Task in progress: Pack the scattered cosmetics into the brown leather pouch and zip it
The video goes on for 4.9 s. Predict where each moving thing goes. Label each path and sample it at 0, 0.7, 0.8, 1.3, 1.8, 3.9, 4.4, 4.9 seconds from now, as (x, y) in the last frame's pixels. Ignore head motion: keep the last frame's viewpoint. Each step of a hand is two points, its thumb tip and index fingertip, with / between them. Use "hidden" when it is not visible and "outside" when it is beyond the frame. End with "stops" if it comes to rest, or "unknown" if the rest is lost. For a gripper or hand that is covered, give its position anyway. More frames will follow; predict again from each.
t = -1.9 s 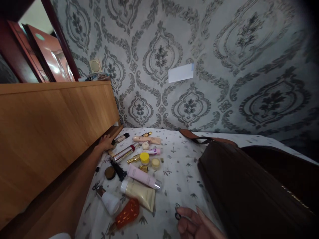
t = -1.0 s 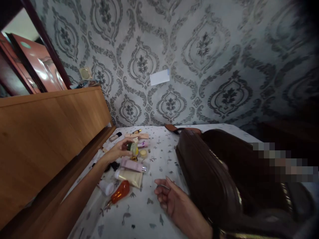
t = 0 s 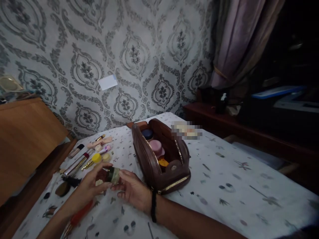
small green jar with dark lid: (111, 175) (151, 130) (162, 138) hidden hidden hidden hidden hidden
left hand: (111, 181)/(112, 165) (152, 137)/(152, 123) (161, 144)/(165, 133) (165, 158)/(166, 153) (163, 154)/(166, 154) (83, 171)/(89, 170) unknown
right hand: (119, 170)/(115, 173) (122, 166)/(114, 178) stops

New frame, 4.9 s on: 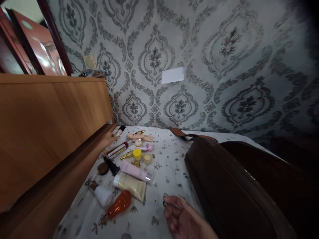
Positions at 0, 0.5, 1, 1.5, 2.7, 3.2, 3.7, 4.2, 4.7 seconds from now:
foundation bottle with black cap: (119, 131) (177, 207) (166, 222) (166, 220) (174, 224) (176, 223) (172, 210) (170, 208) (190, 186)
left hand: (120, 137)/(117, 139) (176, 228)/(168, 216) (160, 181)/(160, 192) (151, 174)/(166, 193) (169, 196)/(165, 205) (171, 197)/(172, 207) (180, 210)/(169, 189) (184, 218)/(169, 189) (210, 190)/(180, 155)
right hand: (178, 197)/(165, 199) (179, 212)/(168, 199) (158, 236)/(158, 230) (161, 234)/(158, 223) (163, 227)/(164, 226) (164, 227)/(165, 224) (185, 209)/(169, 187) (186, 206)/(174, 186) (187, 186)/(164, 192)

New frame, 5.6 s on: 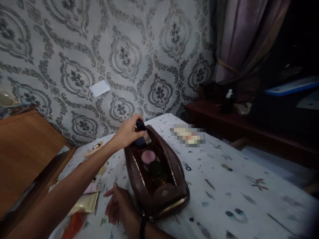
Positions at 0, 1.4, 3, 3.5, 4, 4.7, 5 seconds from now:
foundation bottle with black cap: (144, 132) hidden hidden (135, 144) stops
left hand: (145, 133)/(145, 124) (138, 152)/(141, 134) (141, 148)/(144, 136) (114, 155)/(118, 158) (109, 198)/(110, 205) (72, 182)/(76, 176) (77, 184)/(82, 180)
right hand: (117, 175)/(104, 195) (107, 185)/(103, 199) (104, 203)/(102, 206) (105, 202)/(101, 206) (100, 207)/(108, 206) (93, 205)/(98, 207) (93, 205)/(98, 207)

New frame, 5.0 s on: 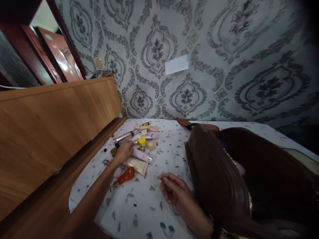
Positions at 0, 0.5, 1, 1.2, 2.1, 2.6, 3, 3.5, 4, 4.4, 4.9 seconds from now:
long peach cosmetic tube: (147, 128) (147, 128) (147, 128) (147, 128) (147, 128) (147, 128) (150, 128) (149, 126) (152, 113) (182, 108) (162, 159)
left hand: (132, 147)/(135, 146) (131, 149)/(134, 149) (129, 153)/(133, 151) (132, 157)/(135, 154) (155, 168)/(156, 166) (148, 144)/(150, 141) (143, 131)/(142, 128) (142, 127)/(139, 127) (144, 109)/(142, 107) (166, 98)/(160, 95) (148, 138)/(150, 129)
right hand: (162, 177)/(159, 179) (161, 177)/(158, 179) (162, 178)/(158, 180) (161, 178)/(159, 180) (163, 179)/(160, 180) (162, 177)/(159, 180) (166, 177)/(161, 181) (166, 177)/(162, 180) (166, 180)/(161, 181) (169, 175)/(163, 179) (179, 171)/(167, 176)

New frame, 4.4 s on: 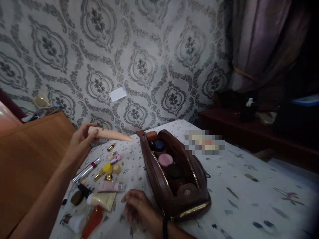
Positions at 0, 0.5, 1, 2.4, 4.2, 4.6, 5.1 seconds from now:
long peach cosmetic tube: (110, 134) (111, 181) (111, 184) (111, 186) (99, 134) (154, 131) (162, 136)
left hand: (98, 130)/(97, 127) (97, 166)/(101, 156) (96, 169)/(99, 163) (93, 173)/(98, 165) (83, 128)/(82, 119) (147, 126)/(147, 118) (159, 133)/(165, 133)
right hand: (124, 193)/(123, 201) (127, 185)/(124, 195) (121, 191)/(122, 190) (123, 197)/(126, 189) (128, 190)/(123, 192) (129, 189)/(123, 194) (130, 187)/(123, 194)

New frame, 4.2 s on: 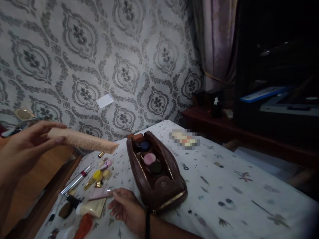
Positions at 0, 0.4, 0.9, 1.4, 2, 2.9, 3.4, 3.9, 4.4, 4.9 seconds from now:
long peach cosmetic tube: (82, 140) (131, 133) (142, 137) (146, 136) (146, 139) (144, 144) (145, 145) (145, 144) stops
left hand: (65, 136)/(65, 128) (122, 130)/(123, 122) (138, 135)/(143, 134) (144, 136)/(150, 136) (146, 140)/(151, 140) (143, 147)/(149, 143) (144, 151)/(149, 145) unknown

